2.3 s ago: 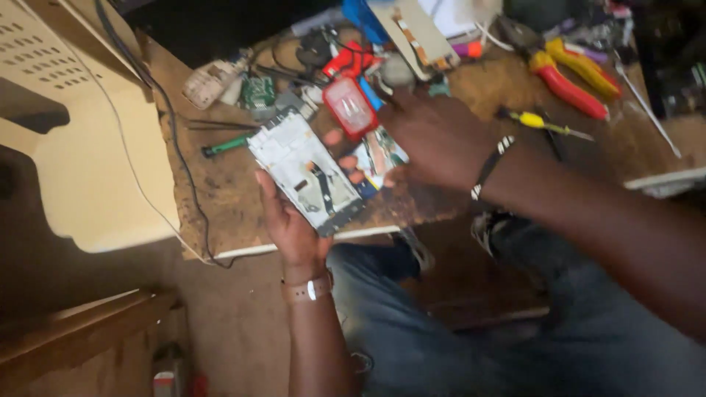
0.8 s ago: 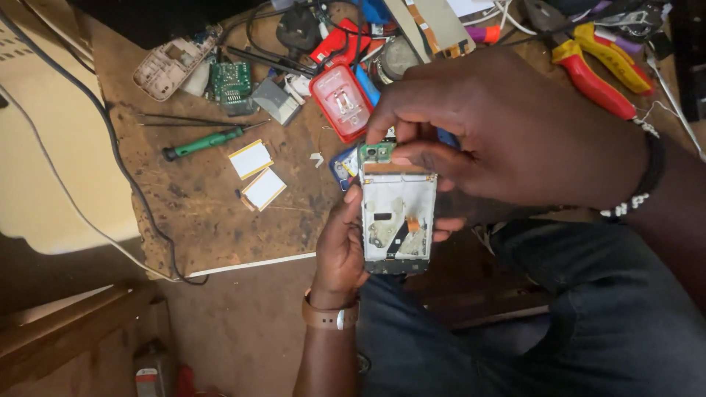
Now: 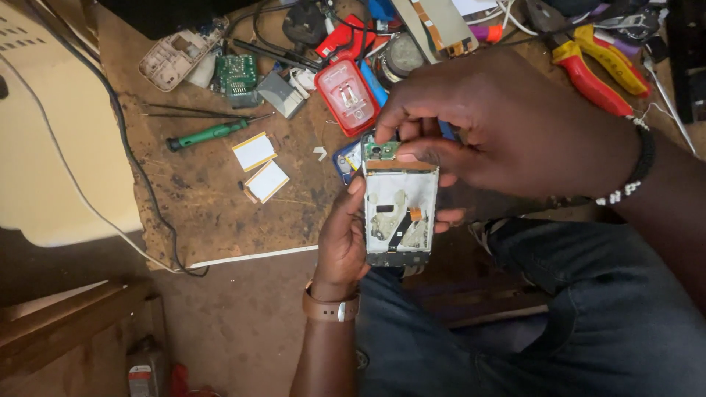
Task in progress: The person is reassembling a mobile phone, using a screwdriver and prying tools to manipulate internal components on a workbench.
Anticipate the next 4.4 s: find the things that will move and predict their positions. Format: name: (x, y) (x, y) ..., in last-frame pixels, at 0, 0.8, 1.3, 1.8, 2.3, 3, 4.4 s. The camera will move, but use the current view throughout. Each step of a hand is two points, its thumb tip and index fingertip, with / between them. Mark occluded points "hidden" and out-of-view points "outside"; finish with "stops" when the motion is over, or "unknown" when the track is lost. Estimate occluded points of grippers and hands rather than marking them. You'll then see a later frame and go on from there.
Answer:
opened phone chassis: (399, 205) (398, 201) (394, 201) (361, 192) (355, 193) (354, 186) (356, 180)
green and copper phone motherboard: (393, 156) (392, 155) (383, 159) (347, 148) (339, 150) (337, 142) (344, 143)
left hand: (360, 179)/(420, 157) (376, 187)/(391, 153) (372, 186)/(381, 146) (335, 177)/(349, 136) (325, 177)/(318, 136) (326, 172)/(343, 135) (334, 175)/(343, 137)
right hand: (397, 153)/(386, 141) (394, 176)/(369, 130) (386, 150)/(391, 145) (395, 128)/(400, 136) (382, 129)/(396, 146) (392, 141)/(381, 129) (383, 142)/(367, 91)

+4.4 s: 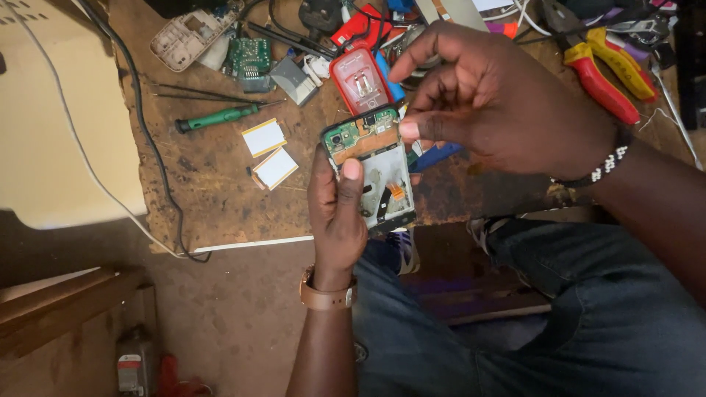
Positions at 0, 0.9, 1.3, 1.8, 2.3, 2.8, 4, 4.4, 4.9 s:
opened phone chassis: (373, 172) (369, 172) (370, 173) (370, 171) (373, 171) (375, 171) (366, 175) (366, 175) (357, 172)
green and copper phone motherboard: (363, 133) (360, 134) (361, 134) (361, 133) (365, 136) (368, 138) (353, 132) (354, 130) (338, 124)
left hand: (352, 165)/(361, 128) (351, 165)/(362, 127) (350, 166)/(361, 126) (349, 163)/(360, 124) (353, 168)/(362, 134) (357, 168)/(365, 138) (341, 163)/(357, 127) (343, 161)/(354, 125) (324, 154)/(324, 121)
right hand: (403, 134)/(390, 82) (402, 125)/(388, 76) (401, 130)/(388, 83) (399, 125)/(386, 91) (400, 129)/(394, 109) (401, 128)/(398, 113) (394, 140)/(386, 112) (389, 135)/(392, 120) (398, 184)/(377, 137)

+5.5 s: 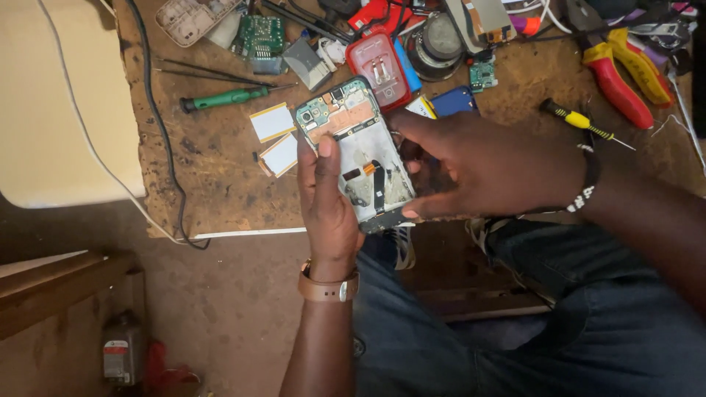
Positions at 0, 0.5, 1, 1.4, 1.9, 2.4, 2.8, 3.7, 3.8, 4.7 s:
opened phone chassis: (357, 158) (355, 156) (355, 156) (352, 155) (353, 94) (344, 102) (343, 101) (362, 108) (366, 111) (382, 116)
green and copper phone motherboard: (338, 110) (335, 109) (335, 109) (325, 108) (341, 35) (325, 51) (325, 51) (355, 61) (360, 61) (381, 72)
left hand: (325, 143)/(325, 113) (323, 144)/(321, 112) (323, 142)/(325, 113) (318, 144)/(324, 113) (396, 158)/(361, 115) (392, 163)/(354, 127) (395, 163)/(356, 124) (412, 165)/(383, 126) (417, 169)/(386, 128) (422, 167)/(393, 133)
right hand: (408, 221)/(397, 158) (414, 209)/(368, 151) (414, 202)/(381, 160) (414, 200)/(371, 105) (406, 164)/(393, 75) (412, 160)/(390, 124) (403, 157)/(394, 134) (403, 121)/(410, 116) (407, 112)/(417, 110) (428, 86)/(433, 113)

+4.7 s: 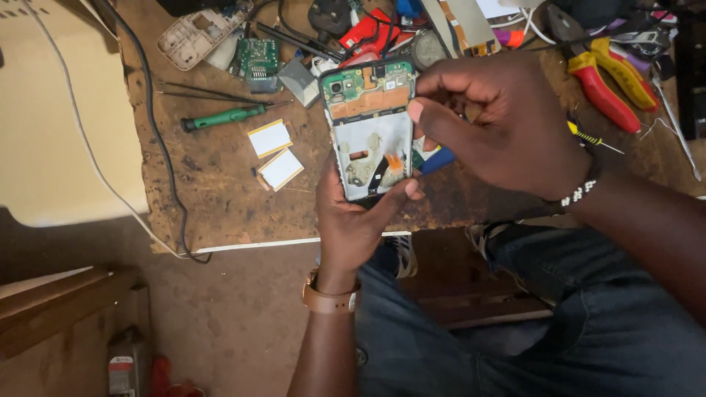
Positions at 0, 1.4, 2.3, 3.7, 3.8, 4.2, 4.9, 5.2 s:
opened phone chassis: (372, 132) (367, 132) (354, 134) (360, 136) (362, 136) (363, 138) (367, 138) (370, 138)
green and copper phone motherboard: (368, 90) (363, 84) (347, 89) (355, 90) (358, 90) (359, 92) (364, 92) (367, 92)
left hand: (411, 180)/(383, 147) (410, 183)/(382, 139) (391, 167)/(376, 145) (395, 170)/(381, 144) (397, 171)/(382, 150) (399, 175)/(386, 153) stops
right hand: (412, 104)/(418, 128) (404, 116)/(404, 116) (393, 144)/(394, 138) (397, 134)/(405, 149) (396, 134)/(405, 150) (399, 122)/(411, 153) (407, 121)/(410, 130) (407, 117)/(408, 102)

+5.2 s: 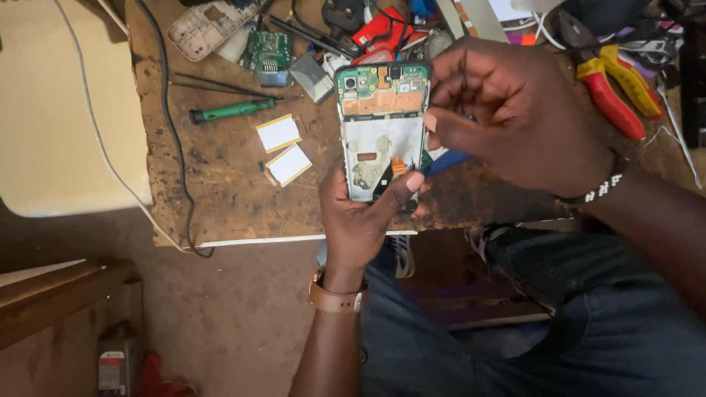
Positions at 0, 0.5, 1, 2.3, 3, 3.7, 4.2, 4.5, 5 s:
opened phone chassis: (383, 136) (382, 135) (382, 136) (378, 136) (345, 144) (289, 152) (296, 152) (319, 149) (318, 147)
green and copper phone motherboard: (383, 89) (382, 89) (382, 89) (377, 91) (326, 95) (254, 112) (263, 111) (294, 105) (294, 102)
yellow and black screwdriver: hidden hidden hidden hidden hidden (552, 98) (565, 102) (575, 104) (593, 110)
left hand: (414, 176)/(400, 156) (415, 175)/(402, 154) (414, 177)/(399, 149) (416, 175)/(403, 150) (315, 168)/(338, 97) (264, 174)/(275, 111) (281, 168)/(280, 110) (324, 159)/(314, 112) (325, 157)/(307, 109)
right hand: (423, 116)/(425, 100) (425, 120)/(423, 105) (423, 121)/(426, 106) (418, 119)/(424, 109) (495, 101)/(484, 75) (552, 114)/(564, 95) (479, 140)/(454, 118) (472, 151)/(440, 136) (461, 141)/(465, 132)

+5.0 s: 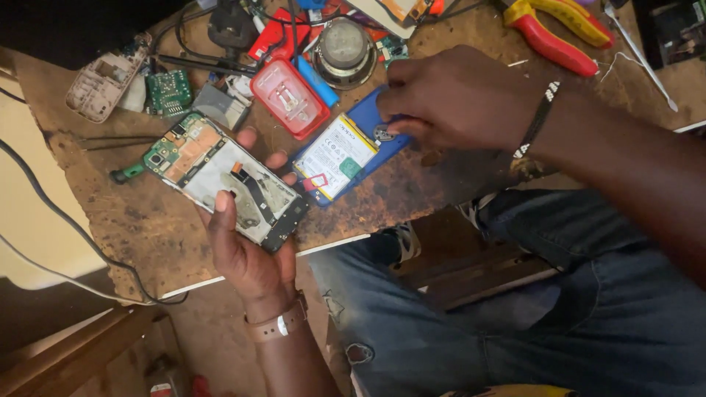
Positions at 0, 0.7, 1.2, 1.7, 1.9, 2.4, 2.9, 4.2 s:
opened phone chassis: (227, 182) (222, 183) (219, 183) (225, 183) (227, 182) (232, 181) (247, 177) (324, 199)
green and copper phone motherboard: (184, 147) (178, 149) (174, 149) (181, 148) (183, 147) (189, 145) (202, 137) (299, 151)
yellow and black screwdriver: (514, 64) (523, 78) (461, 69) (395, 59) (393, 71) (388, 78) (391, 58) (298, 146)
left hand: (227, 195)/(212, 144) (222, 198)/(212, 144) (218, 198)/(211, 143) (227, 197)/(202, 143) (229, 196)/(206, 143) (233, 194)/(219, 142) (198, 202)/(227, 132) (255, 194)/(285, 116)
right hand: (392, 129)/(396, 118) (386, 110)/(396, 95) unknown

